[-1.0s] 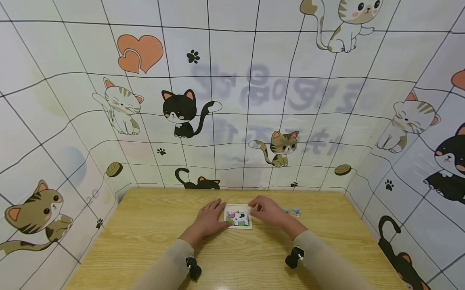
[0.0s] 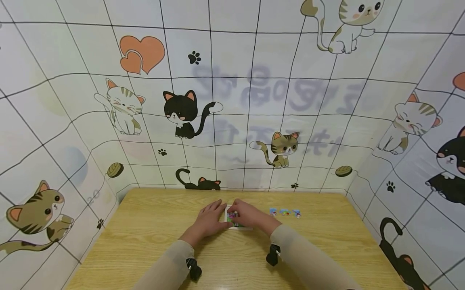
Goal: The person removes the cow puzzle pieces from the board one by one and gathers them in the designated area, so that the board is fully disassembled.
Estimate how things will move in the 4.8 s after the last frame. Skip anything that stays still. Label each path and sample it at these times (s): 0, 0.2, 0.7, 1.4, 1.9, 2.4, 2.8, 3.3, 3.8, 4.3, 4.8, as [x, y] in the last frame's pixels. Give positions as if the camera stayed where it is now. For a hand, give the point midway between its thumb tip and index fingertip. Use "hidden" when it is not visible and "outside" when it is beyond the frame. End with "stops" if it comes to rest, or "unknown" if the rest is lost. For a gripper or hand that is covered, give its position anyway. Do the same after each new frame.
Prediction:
pink cow face puzzle piece: [232, 215] [233, 215] [233, 215] [232, 214] [231, 214] [233, 213] [236, 211] [244, 209] [251, 209] [260, 208] [269, 209]
right hand: [232, 216] [232, 218] [232, 218] [232, 216] [232, 216] [233, 216] [237, 212] [245, 210] [252, 210] [262, 210] [270, 209]

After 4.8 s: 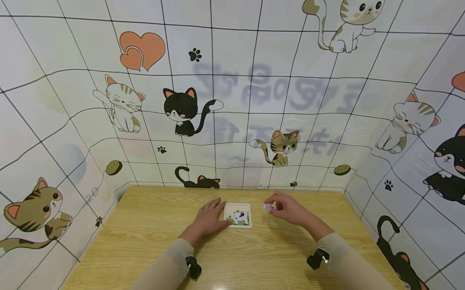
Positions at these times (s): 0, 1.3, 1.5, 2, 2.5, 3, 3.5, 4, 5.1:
pink cow face puzzle piece: [269, 207] [278, 208] [278, 211] [276, 217] [276, 218] [275, 218] [275, 219] [275, 219] hidden
right hand: [270, 208] [279, 209] [278, 212] [277, 217] [276, 220] [276, 220] [276, 219] [275, 218] [243, 212]

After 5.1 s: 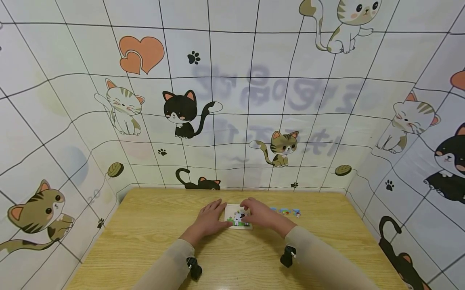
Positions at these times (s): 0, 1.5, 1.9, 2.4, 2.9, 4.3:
white cow body puzzle piece: [238, 215] [238, 214] [238, 215] [237, 215] [238, 214] [260, 207]
right hand: [244, 213] [238, 217] [238, 216] [239, 215] [240, 213] [263, 206]

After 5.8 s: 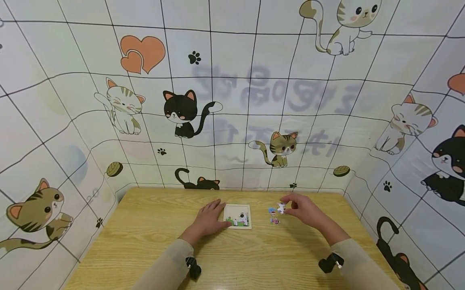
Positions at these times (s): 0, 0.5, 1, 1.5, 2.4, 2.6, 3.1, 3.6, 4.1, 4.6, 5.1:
white cow body puzzle piece: [281, 208] [284, 211] [287, 215] [286, 222] stops
right hand: [285, 206] [289, 208] [292, 213] [289, 221] [288, 222] [288, 222] [287, 218] [282, 214] [263, 212] [248, 216] [244, 220]

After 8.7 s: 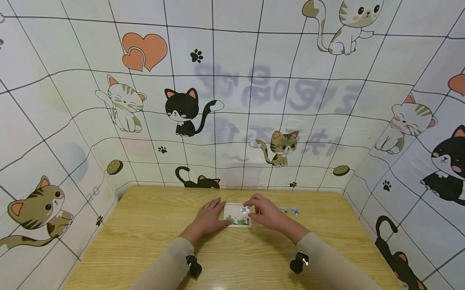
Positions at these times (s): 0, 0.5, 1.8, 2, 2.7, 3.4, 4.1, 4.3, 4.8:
black-spotted cow puzzle piece: [246, 209] [250, 209] [274, 207] [277, 208] [289, 212] [294, 215] [297, 220] stops
right hand: [248, 211] [254, 209] [279, 207] [281, 209] [292, 212] [297, 215] [301, 220] stops

